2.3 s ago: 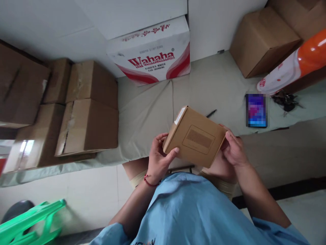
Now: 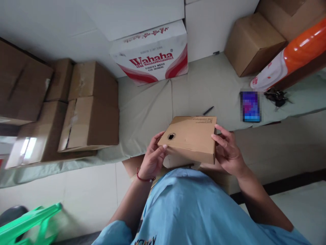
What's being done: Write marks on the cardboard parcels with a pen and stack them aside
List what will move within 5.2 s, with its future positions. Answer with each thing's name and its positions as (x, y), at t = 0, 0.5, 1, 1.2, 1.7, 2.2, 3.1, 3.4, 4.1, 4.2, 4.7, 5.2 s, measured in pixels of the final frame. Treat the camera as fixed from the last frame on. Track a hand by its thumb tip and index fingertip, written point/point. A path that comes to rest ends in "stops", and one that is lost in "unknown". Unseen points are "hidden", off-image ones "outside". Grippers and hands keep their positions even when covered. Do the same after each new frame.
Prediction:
flat brown printed cardboard box: (190, 138) (197, 139) (194, 140) (191, 137) (197, 145) (179, 129) (182, 126) stops
black and white pen: (208, 111) (208, 111) (208, 111) (208, 111) (208, 111) (208, 111) (205, 105) (188, 95) (169, 110) (169, 111) (171, 111) (175, 110)
left hand: (166, 144)/(164, 132) (176, 157)/(169, 140) (170, 153)/(168, 138) (165, 156)/(162, 139) (168, 158)/(167, 138) (154, 140)/(148, 136) (183, 140)/(183, 130) (182, 140)/(183, 130) (183, 141)/(183, 135) (182, 140)/(183, 135) (182, 141)/(183, 134) (182, 141)/(182, 133)
right hand: (213, 151)/(211, 138) (219, 139)/(216, 135) unknown

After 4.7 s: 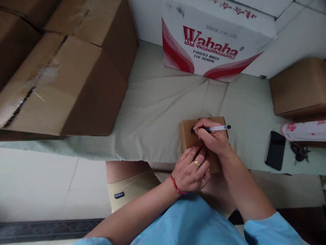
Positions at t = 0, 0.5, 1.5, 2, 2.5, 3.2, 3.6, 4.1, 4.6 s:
flat brown printed cardboard box: (201, 143) (201, 143) (201, 143) (201, 143) (201, 143) (201, 143) (204, 143) (207, 138) (207, 138)
black and white pen: (212, 129) (214, 127) (219, 126) (216, 131) (225, 129) (242, 148) (238, 138) stops
black smartphone: (276, 150) (276, 150) (276, 150) (276, 150) (276, 150) (276, 150) (275, 147) (270, 148) (269, 157)
left hand: (207, 168)/(209, 159) (207, 168)/(210, 158) (207, 168)/(210, 157) (207, 168)/(210, 158) (208, 167)/(211, 157) (179, 168)/(175, 168) (192, 173)/(188, 149) (157, 148)/(153, 138) (161, 134)/(162, 133)
right hand: (197, 129)/(195, 133) (198, 127)/(196, 130) (204, 126)/(204, 133) (198, 131)/(197, 136) (208, 125)/(205, 128) (242, 149)/(245, 137) (254, 152)/(282, 153) (258, 153)/(276, 157) (262, 170)/(263, 153)

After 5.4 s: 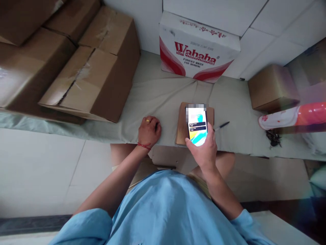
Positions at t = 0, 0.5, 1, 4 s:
black smartphone: (197, 125) (239, 130) (258, 140) (256, 142)
right hand: (188, 138)/(207, 123) (224, 135)/(243, 132) (245, 143)/(260, 145) (223, 141)/(220, 140)

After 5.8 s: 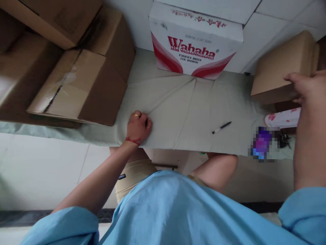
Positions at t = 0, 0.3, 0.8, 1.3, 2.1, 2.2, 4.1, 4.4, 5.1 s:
plain brown cardboard box with torn corner: (284, 69) (289, 79) (215, 132) (193, 138) (195, 148) (191, 146) (219, 164) (218, 170) (196, 136)
left hand: (149, 119)/(148, 122) (149, 119)/(148, 122) (172, 140)/(171, 134) (171, 144)/(176, 143) (161, 141)/(176, 145) (160, 141)/(178, 144) (186, 178)/(185, 172) (185, 180)/(188, 178) (159, 156)/(158, 145)
right hand: (293, 66)/(307, 76) (295, 106)/(291, 98) (238, 154)/(220, 145) (224, 170)/(214, 147) (237, 192)/(231, 153) (234, 195)/(232, 154) (253, 169)/(234, 160) (250, 168)/(229, 154) (235, 161)/(216, 149)

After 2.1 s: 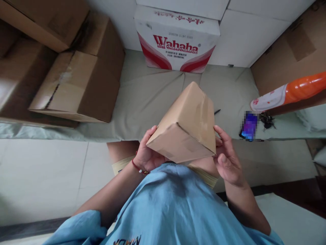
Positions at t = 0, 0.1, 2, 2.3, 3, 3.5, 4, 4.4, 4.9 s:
plain brown cardboard box with torn corner: (183, 124) (180, 124) (206, 137) (205, 142) (184, 116) stops
black and white pen: (217, 112) (217, 112) (217, 112) (217, 112) (217, 112) (218, 110) (238, 107) (246, 102) (232, 96)
left hand: (156, 128)/(170, 132) (155, 129)/(172, 131) (181, 157)/(179, 149) (180, 159)/(182, 155) (154, 138)/(152, 126) (202, 137)/(204, 125) (202, 135)/(203, 120) (202, 137)/(204, 121) (201, 138)/(205, 123)
right hand: (220, 154)/(215, 127) (218, 157)/(216, 127) (239, 144)/(224, 140) (236, 143)/(218, 135) (221, 135)/(206, 130) (214, 115)/(213, 114) (237, 104)/(240, 108) (225, 100)/(227, 101) (209, 101)/(207, 104)

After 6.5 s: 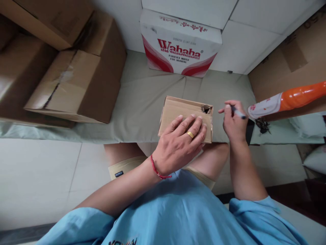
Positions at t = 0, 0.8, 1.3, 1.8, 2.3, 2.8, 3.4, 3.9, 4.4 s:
plain brown cardboard box with torn corner: (186, 119) (186, 119) (186, 119) (186, 119) (189, 120) (193, 123) (188, 122) (193, 123) (195, 122)
black smartphone: (250, 131) (247, 128) (247, 128) (244, 133) (238, 140) (244, 137) (222, 141) (233, 131) (245, 131)
left hand: (202, 141)/(206, 128) (202, 139)/(204, 130) (200, 139)/(204, 131) (200, 139)/(203, 130) (183, 140)/(190, 127) (190, 142)/(197, 129) (193, 142)/(194, 128) (192, 142)/(194, 127) (190, 141)/(194, 127)

